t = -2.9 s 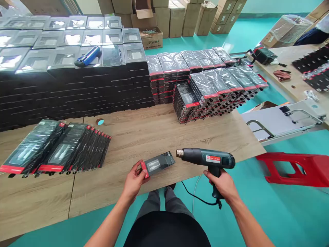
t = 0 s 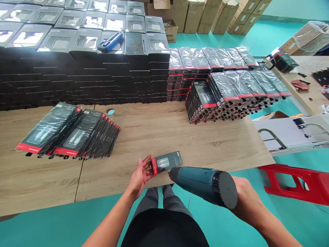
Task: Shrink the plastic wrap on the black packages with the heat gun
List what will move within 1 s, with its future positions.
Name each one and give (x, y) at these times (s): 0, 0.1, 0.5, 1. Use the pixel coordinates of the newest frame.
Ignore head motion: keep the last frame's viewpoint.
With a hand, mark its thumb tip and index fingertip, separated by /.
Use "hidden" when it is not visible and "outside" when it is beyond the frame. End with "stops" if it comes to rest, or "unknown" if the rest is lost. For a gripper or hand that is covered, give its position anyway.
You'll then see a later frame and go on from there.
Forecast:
dark teal heat gun: (206, 186) (195, 175) (193, 167) (196, 158)
right hand: (204, 184)/(214, 189) (198, 177)/(209, 182) (196, 174)/(205, 178) (207, 170)/(213, 175)

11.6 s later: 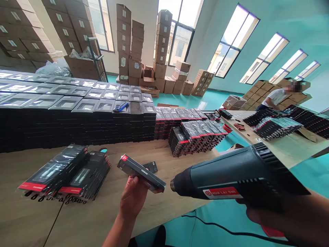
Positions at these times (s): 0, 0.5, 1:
black and red cable package: (142, 174) (151, 189) (149, 197)
left hand: (136, 176)/(138, 170) (132, 178)/(153, 174) (128, 183)/(155, 176)

